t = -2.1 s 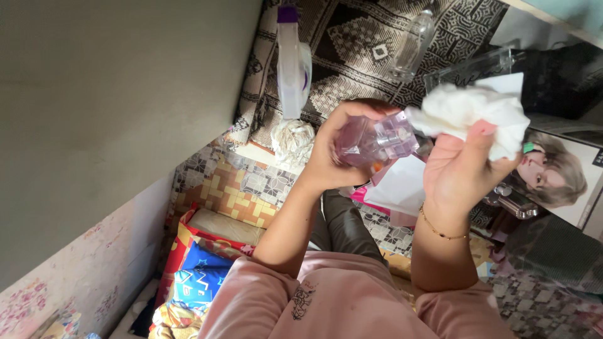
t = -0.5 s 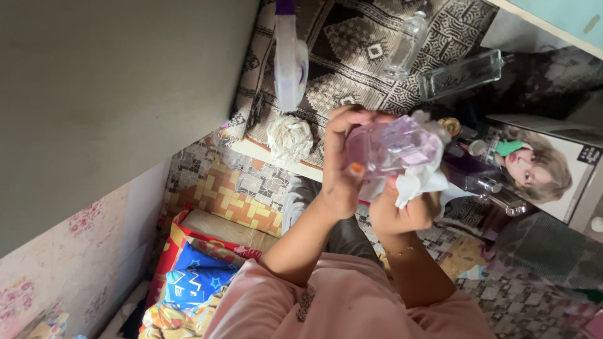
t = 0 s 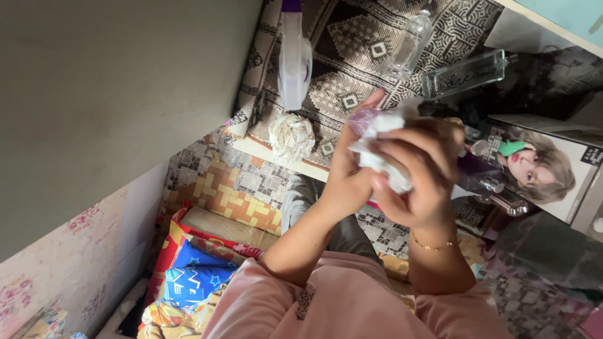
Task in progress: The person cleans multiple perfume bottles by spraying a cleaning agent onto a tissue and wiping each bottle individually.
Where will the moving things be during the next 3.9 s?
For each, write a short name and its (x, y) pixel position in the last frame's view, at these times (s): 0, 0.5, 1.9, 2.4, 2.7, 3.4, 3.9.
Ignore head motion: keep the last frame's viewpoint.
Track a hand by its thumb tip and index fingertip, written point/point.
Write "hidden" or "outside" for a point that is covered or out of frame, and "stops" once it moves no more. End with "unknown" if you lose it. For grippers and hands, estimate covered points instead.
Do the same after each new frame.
white tissue: (384, 146) (403, 129) (460, 90) (466, 101) (464, 99) (464, 110) (417, 149)
pink perfume bottle with silver sprayer: hidden hidden (368, 139) (368, 139) (368, 139) (366, 134) (387, 142)
left hand: (384, 170)/(380, 104) (370, 142)/(365, 96) outside unknown
right hand: (378, 171)/(387, 147) (402, 148)/(411, 129) (475, 112)/(467, 99) (479, 122)/(472, 107) (477, 119)/(472, 103) (493, 130)/(483, 105) (403, 166)/(415, 161)

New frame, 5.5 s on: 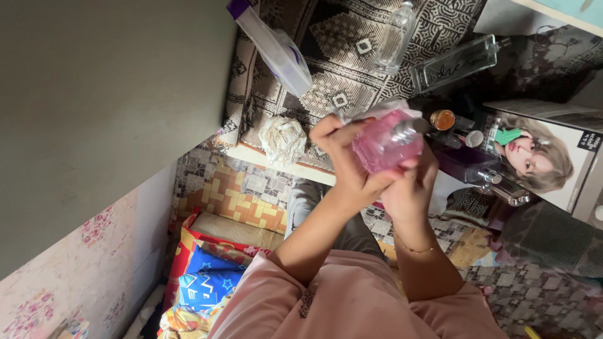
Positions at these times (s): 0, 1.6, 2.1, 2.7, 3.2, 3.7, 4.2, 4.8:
white tissue: (384, 110) (463, 119) (465, 122) (524, 111) (511, 95) (408, 133) (421, 119) (427, 128)
clear rounded perfume bottle: (395, 40) (395, 40) (395, 40) (401, 25) (412, 80) (397, 99) (391, 121) (411, 109)
right hand: (409, 158)/(396, 135) (465, 124)/(486, 102) (471, 127)/(491, 105) (531, 134)/(548, 107) (519, 138)/(527, 98) (393, 160)/(398, 141) (415, 145)/(420, 134) (430, 147)/(432, 105)

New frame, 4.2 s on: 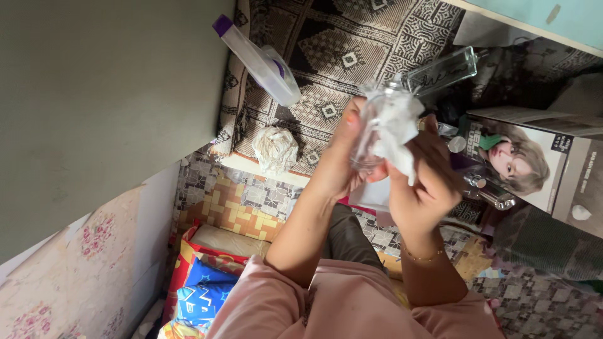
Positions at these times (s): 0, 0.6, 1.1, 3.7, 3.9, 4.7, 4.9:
white tissue: (398, 124) (404, 132) (413, 117) (489, 122) (498, 135) (376, 129) (428, 127)
clear rounded perfume bottle: (373, 127) (390, 115) (379, 115) hidden hidden hidden hidden
left hand: (351, 115)/(377, 114) (373, 125)/(368, 114) (401, 132)/(375, 97) unknown
right hand: (393, 149)/(397, 138) (406, 150)/(409, 111) (412, 123)/(407, 110) (503, 135)/(492, 113) (512, 150)/(516, 122) (386, 140)/(395, 123) (420, 135)/(424, 117)

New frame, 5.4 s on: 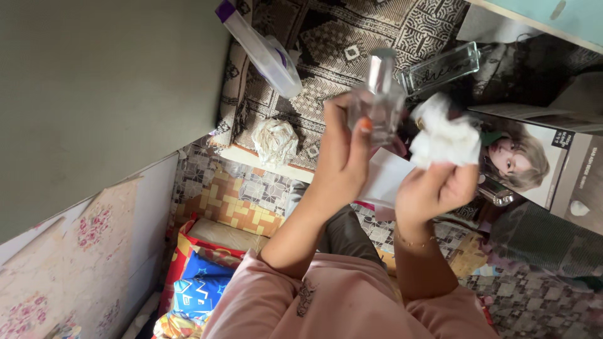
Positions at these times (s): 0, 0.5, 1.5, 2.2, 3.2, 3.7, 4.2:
white tissue: (445, 138) (375, 106) (395, 96) (411, 96) (459, 99) (501, 106) (510, 117)
square clear perfume bottle with tall silver cap: (376, 105) (387, 90) (369, 107) (371, 45) hidden hidden hidden
left hand: (366, 122)/(364, 102) (354, 131)/(367, 103) (349, 110)/(374, 89) (383, 64)/(347, 20) unknown
right hand: (440, 148)/(436, 129) (386, 139)/(383, 125) (397, 119)/(403, 90) (412, 116)/(408, 107) (457, 119)/(454, 105) (496, 128)/(503, 109) (502, 146)/(519, 122)

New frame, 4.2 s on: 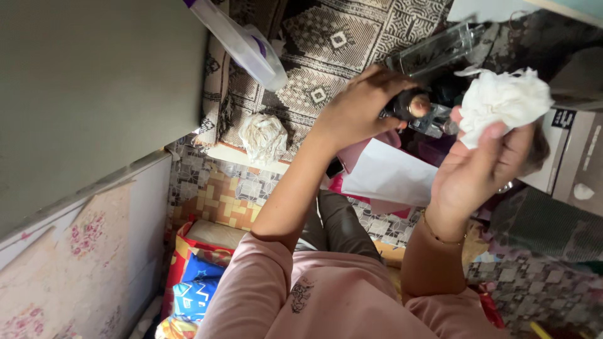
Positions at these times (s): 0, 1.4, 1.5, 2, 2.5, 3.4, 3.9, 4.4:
white tissue: (502, 102) (419, 110) (397, 129) (423, 119) (412, 138) (446, 120) (445, 119) (446, 145)
black perfume bottle with gold cap: (407, 105) (393, 130) (387, 115) (388, 113) (402, 121) hidden hidden hidden
left hand: (399, 130)/(417, 79) (381, 124)/(367, 99) (392, 123)/(374, 98) (408, 127)/(387, 101) (420, 150)/(398, 98) outside unknown
right hand: (495, 132)/(512, 106) (411, 120)/(412, 120) (401, 137)/(407, 129) (397, 153)/(409, 122) (395, 147)/(386, 148) (453, 133)/(446, 114) (454, 131)/(445, 113) (452, 159)/(450, 140)

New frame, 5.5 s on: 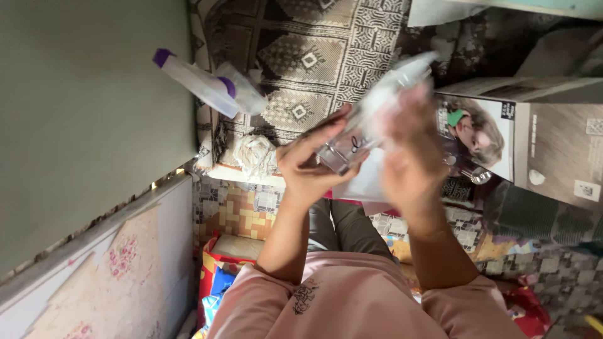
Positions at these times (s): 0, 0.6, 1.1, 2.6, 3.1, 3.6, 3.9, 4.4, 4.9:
white tissue: (396, 92) (363, 130) (375, 133) (390, 107) (416, 115) (486, 147) (491, 146) (419, 140) (378, 150)
tall clear rectangular perfume bottle with script lettering: (363, 134) (391, 106) (347, 96) hidden hidden hidden hidden hidden hidden
small clear perfume bottle with round silver cap: (408, 119) (408, 119) (408, 119) (408, 119) (408, 119) (408, 119) (408, 119) (390, 159) hidden
left hand: (356, 157)/(340, 121) (344, 140)/(359, 130) (365, 143)/(358, 117) unknown
right hand: (377, 151)/(375, 125) (361, 157)/(359, 143) (376, 154)/(378, 125) (405, 125)/(403, 109) (427, 139)/(434, 118) (485, 169)/(496, 150) (487, 171)/(500, 145) (410, 154)/(434, 133) (376, 173)/(379, 170)

